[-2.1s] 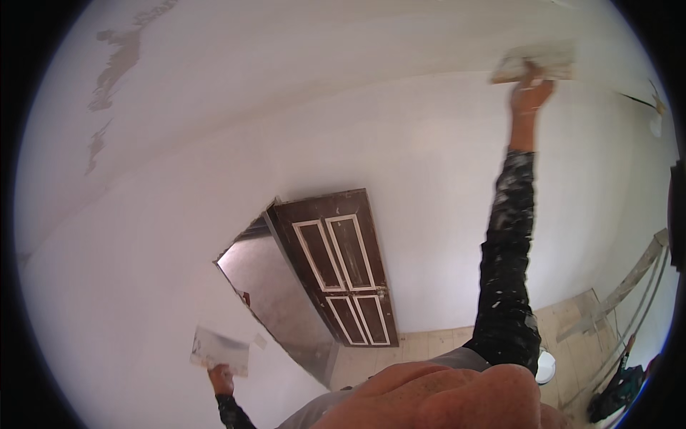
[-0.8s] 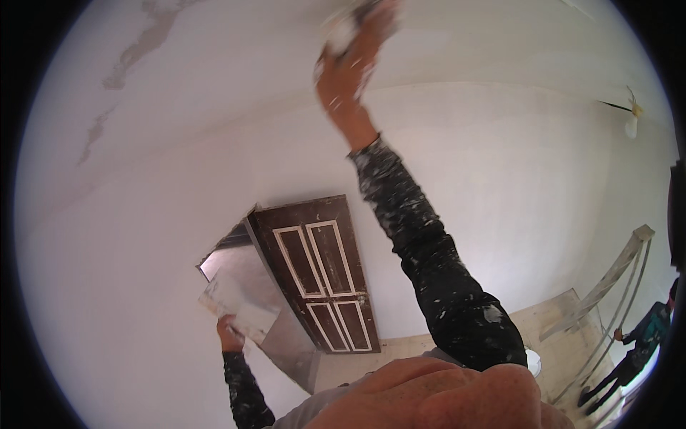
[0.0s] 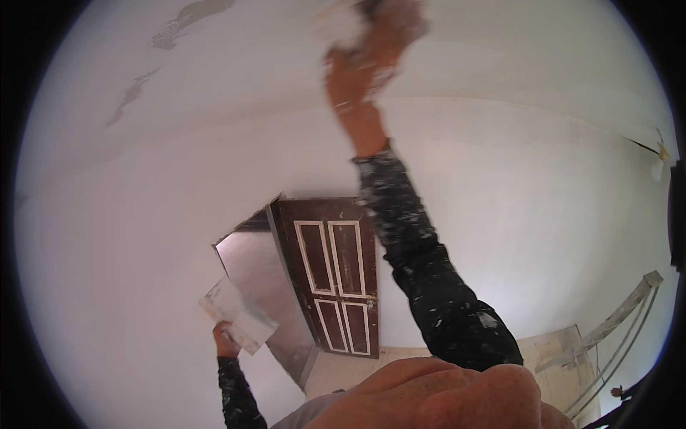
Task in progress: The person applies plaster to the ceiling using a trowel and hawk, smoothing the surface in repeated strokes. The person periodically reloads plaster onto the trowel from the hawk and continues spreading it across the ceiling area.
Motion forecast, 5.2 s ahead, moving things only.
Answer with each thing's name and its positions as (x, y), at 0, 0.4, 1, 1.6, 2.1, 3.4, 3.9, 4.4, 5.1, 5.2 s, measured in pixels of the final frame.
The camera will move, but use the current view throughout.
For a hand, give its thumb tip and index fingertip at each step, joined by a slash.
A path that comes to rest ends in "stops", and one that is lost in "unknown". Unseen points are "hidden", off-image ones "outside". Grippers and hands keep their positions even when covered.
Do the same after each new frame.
wide metal putty blade with wooden grip: (359, 15) (497, 87) (376, 83) (333, 59) (488, 69) (334, 48) (317, 278) (353, 267) (405, 150) (422, 121)
wide metal putty blade with wooden grip: (239, 315) (230, 342) (210, 302) (206, 293) (199, 308) (248, 282) (273, 256) (273, 257) (268, 273) (247, 290)
left hand: (235, 330)/(231, 325) (228, 358)/(225, 352) (197, 310)/(200, 308) (199, 308)/(195, 303) (188, 316)/(190, 311) (227, 289)/(233, 278) (257, 267)/(274, 250) (284, 279)/(281, 261) (269, 294)/(267, 277) (250, 309)/(248, 298)
right hand: (337, 35)/outside (478, 88)/(485, 77) (360, 95)/(383, 76) (308, 74)/(354, 50) (482, 65)/(502, 60) (320, 75)/(326, 39) (338, 292)/(314, 293) (372, 242)/(353, 242) (427, 151)/(418, 143) (434, 126)/(430, 119)

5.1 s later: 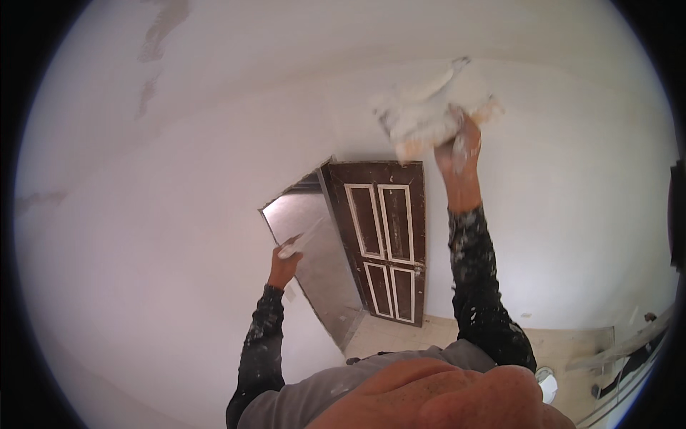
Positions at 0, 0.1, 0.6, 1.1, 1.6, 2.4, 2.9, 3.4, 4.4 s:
wide metal putty blade with wooden grip: (434, 110) (454, 79) (559, 36) (498, 48) outside (553, 46) outside (551, 55) outside
wide metal putty blade with wooden grip: (301, 237) (281, 254) (233, 341) (251, 295) (258, 283) (269, 279) (296, 256) (269, 295) (252, 288)
left hand: (300, 258)/(300, 241) (282, 272)/(282, 261) (235, 354)/(235, 354) (253, 309)/(252, 302) (258, 300)/(260, 295) (271, 298)/(270, 290) (288, 280)/(293, 273) (270, 313)/(269, 306) (240, 296)/(242, 293)
right hand: (459, 112)/(449, 103) (468, 85)/(463, 77) (545, 27)/(547, 27) (488, 44)/(496, 33) unknown

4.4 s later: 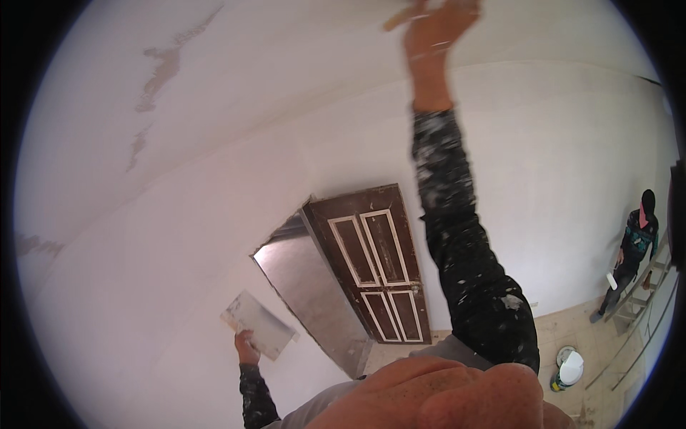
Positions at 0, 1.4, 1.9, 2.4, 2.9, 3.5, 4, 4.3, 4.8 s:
wide metal putty blade with wooden grip: (418, 11) (341, 232) (427, 47) (156, 81) (438, 59) (258, 71) (338, 35) (350, 100) (395, 38)
wide metal putty blade with wooden grip: (258, 324) (301, 245) (243, 309) (226, 334) (212, 374) (233, 348) (215, 365) (230, 341) (223, 351)
left hand: (248, 333)/(250, 330) (307, 254)/(303, 230) (250, 328)/(245, 314) (237, 352)/(233, 346) (222, 390)/(211, 378) (246, 366)/(236, 356) (229, 386)/(226, 381) (240, 359)/(235, 352) (234, 370)/(233, 365)
right hand: outside (355, 203)/(338, 209) (409, 56)/(415, 48) (137, 138)/(183, 68) (443, 52)/(437, 50) (239, 105)/(254, 63) (327, 18)/(390, 13) (328, 102)/(331, 86) (370, 46)/(409, 10)

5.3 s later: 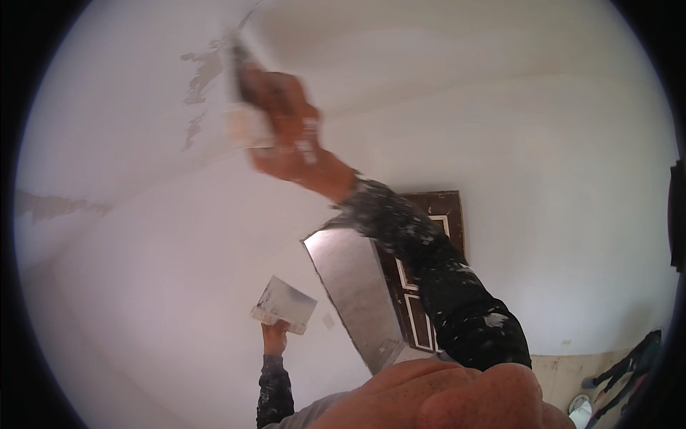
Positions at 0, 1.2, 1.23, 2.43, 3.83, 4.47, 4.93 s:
wide metal putty blade with wooden grip: (244, 86) (512, 55) (531, 52) (419, 44) (564, 48) (464, 79) (582, 23)
wide metal putty blade with wooden grip: (283, 305) (278, 317) (278, 314) (273, 313) (296, 308) (326, 281) (294, 308)
left hand: (287, 325)/(285, 317) (281, 336)/(281, 331) (281, 335)/(280, 330) (275, 337)/(272, 328) (298, 311)/(292, 298) (322, 298)/(320, 294) (293, 324)/(292, 322)
right hand: (244, 128)/(255, 65) (486, 67)/(485, 59) (505, 62)/(505, 55) (417, 49)/(437, 35) (569, 33)/(565, 31) (444, 84)/(453, 66) (553, 17)/(557, 3)

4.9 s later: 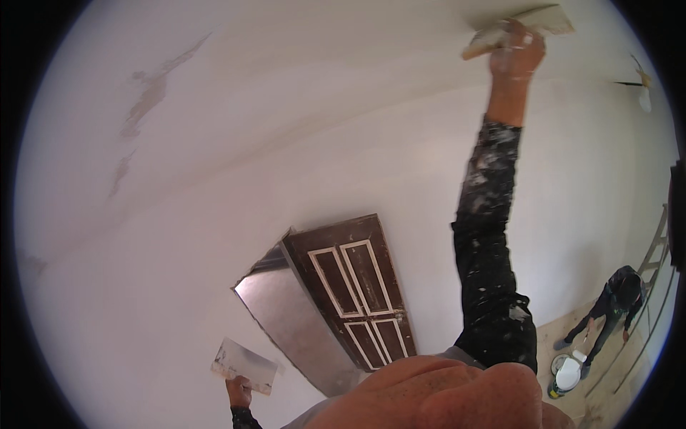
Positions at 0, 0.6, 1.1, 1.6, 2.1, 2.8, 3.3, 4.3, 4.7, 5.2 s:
wide metal putty blade with wooden grip: (518, 28) (305, 233) (353, 199) outside (375, 120) (356, 72) (338, 59) (342, 60) (335, 269) (322, 249)
wide metal putty blade with wooden grip: (243, 366) (270, 289) (260, 290) (227, 308) (216, 285) (224, 290) (226, 291) (220, 297) (219, 263) (252, 264)
left hand: (248, 383)/(245, 381) (278, 316)/(250, 300) (243, 306)/(238, 287) (214, 311)/(219, 297) (211, 307)/(213, 294) (216, 310)/(218, 297) (216, 310)/(218, 298) (213, 312)/(217, 299) (241, 287)/(232, 275) (253, 269)/(257, 251)
right hand: (490, 25)/(495, 13) (314, 263)/(282, 242) (368, 203)/(350, 182) (429, 4)/outside (374, 158)/(371, 140) (407, 73)/outside (395, 59)/outside (379, 86)/(372, 51) (358, 249)/(344, 247) (360, 227)/(347, 223)

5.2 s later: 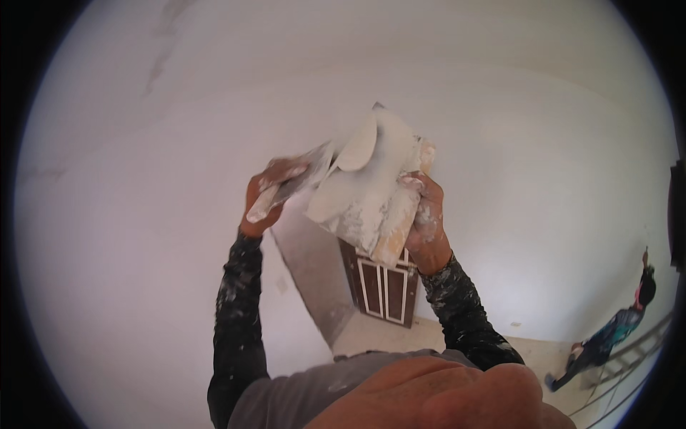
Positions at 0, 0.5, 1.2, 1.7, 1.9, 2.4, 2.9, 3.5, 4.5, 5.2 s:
wide metal putty blade with wooden grip: (373, 184) (539, 45) (453, 25) (507, 38) (418, 34) (536, 54) outside (313, 204) (376, 122) (548, 78)
wide metal putty blade with wooden grip: (295, 180) (265, 184) (243, 195) (208, 234) (223, 203) (195, 220) (240, 187) (266, 182) (205, 154) (207, 146)
left hand: (294, 185)/(303, 168) (265, 197)/(267, 180) (241, 210)/(241, 202) (209, 251)/(210, 243) (221, 223)/(220, 211) (194, 240)/(188, 221) (237, 211)/(238, 202) (257, 186)/(274, 172) (210, 187)/(214, 168) (201, 173)/(189, 132)
right hand: (419, 175)/(405, 167) (518, 42)/(530, 35) (434, 21)/(468, 23) (486, 28)/(493, 24) (394, 43)/(420, 34) (535, 49)/(535, 44) outside (331, 218)/(305, 206) (392, 142)/(397, 112) (556, 100)/(553, 90)

